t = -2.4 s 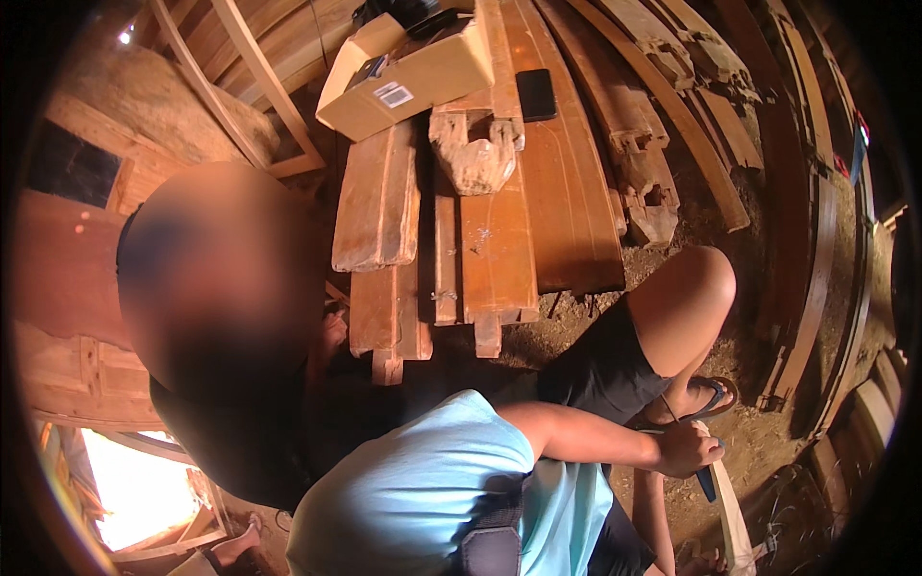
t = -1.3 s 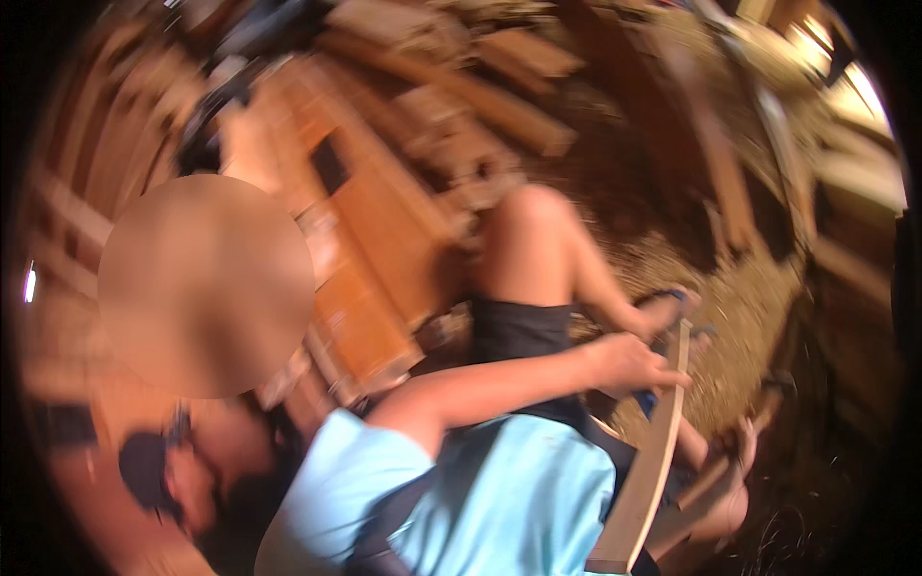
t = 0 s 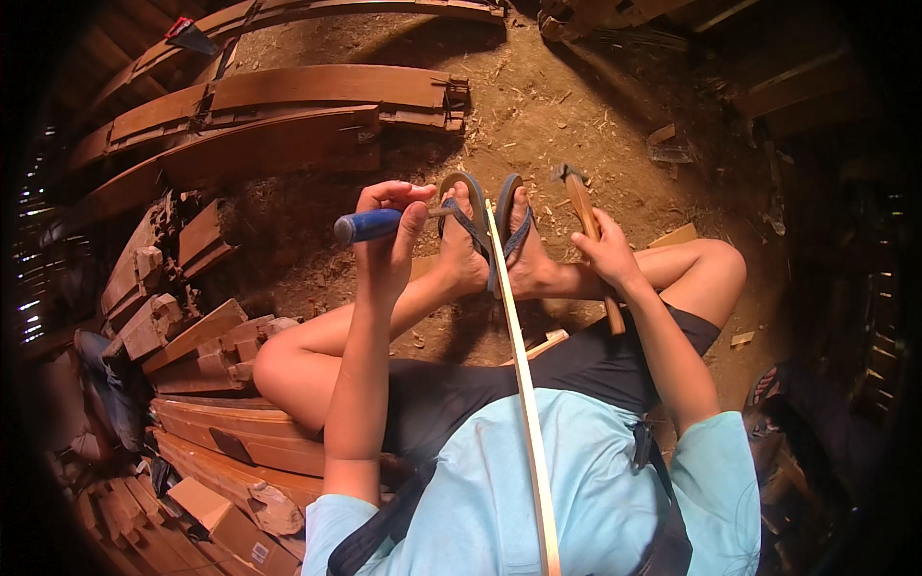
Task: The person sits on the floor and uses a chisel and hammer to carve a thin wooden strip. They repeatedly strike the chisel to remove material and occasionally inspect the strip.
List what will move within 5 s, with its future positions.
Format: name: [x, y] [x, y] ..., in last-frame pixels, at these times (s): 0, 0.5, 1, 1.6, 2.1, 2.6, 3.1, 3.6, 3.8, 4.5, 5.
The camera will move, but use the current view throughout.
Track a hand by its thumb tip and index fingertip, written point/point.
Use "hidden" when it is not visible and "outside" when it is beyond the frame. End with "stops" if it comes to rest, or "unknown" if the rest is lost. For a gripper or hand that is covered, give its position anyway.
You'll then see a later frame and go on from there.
thin pale wooden strip: [529, 403] [529, 403] [535, 371] [569, 284] [554, 304] [510, 320] [521, 320] [525, 338] [525, 336] [526, 342] [515, 352]
blue-handled chisel: [396, 219] [542, 309] [618, 284] [682, 304] [612, 308] [591, 313] [570, 319] [566, 329] [564, 329] [567, 332] [557, 339]
wooden-handled hammer: [594, 242] [618, 194] stops
left hand: [428, 210]/[417, 192] [551, 308]/[574, 257] [505, 225]/[519, 242] [520, 229]/[524, 235] [573, 335]/[582, 317] [384, 250]/[421, 238] [398, 243]/[445, 242] [191, 392]/[191, 392] [211, 432]/[208, 434] [223, 434]/[232, 444] [226, 435]/[230, 443]
right hand: [571, 232]/[579, 213] [549, 230]/[521, 239] [600, 238]/[596, 231] [668, 285]/[661, 255] [583, 320]/[585, 272] [576, 350]/[572, 310] [570, 337]/[554, 301] [560, 348]/[544, 318] [561, 347]/[546, 316] [561, 351]/[547, 318] [554, 360]/[536, 327]

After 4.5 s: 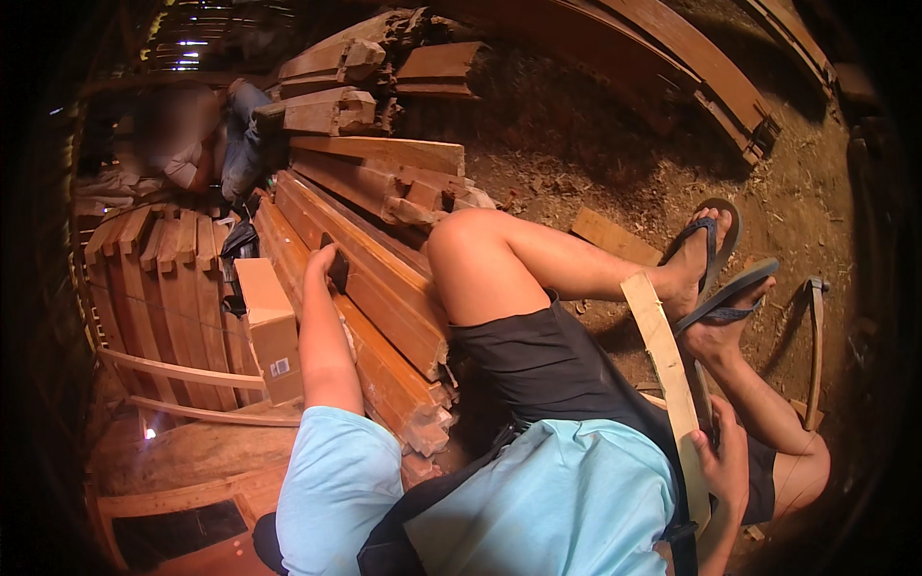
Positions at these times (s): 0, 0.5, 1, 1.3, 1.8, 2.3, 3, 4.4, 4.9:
thin pale wooden strip: [678, 400] [663, 399] [659, 416] [659, 416] [661, 415] [659, 417] [668, 409] [688, 402] [693, 403]
blue-handled chisel: [712, 425] [702, 423] [696, 421] [697, 421] [696, 418] [694, 418] [701, 411] [712, 399] [717, 400]
left hand: [334, 242]/[335, 255] [336, 242]/[332, 251] [334, 241]/[333, 248] [334, 241]/[336, 249] [333, 240]/[333, 251] [333, 240]/[335, 248] [320, 225]/[313, 230] [673, 223]/[695, 258] [686, 230]/[699, 251]
right hand: [694, 435]/[710, 399] [684, 436]/[699, 399] [677, 438]/[694, 401] [677, 437]/[695, 399] [677, 434]/[696, 395] [676, 433]/[692, 395] [683, 422]/[699, 389] [707, 427]/[723, 382] [714, 428]/[727, 378]

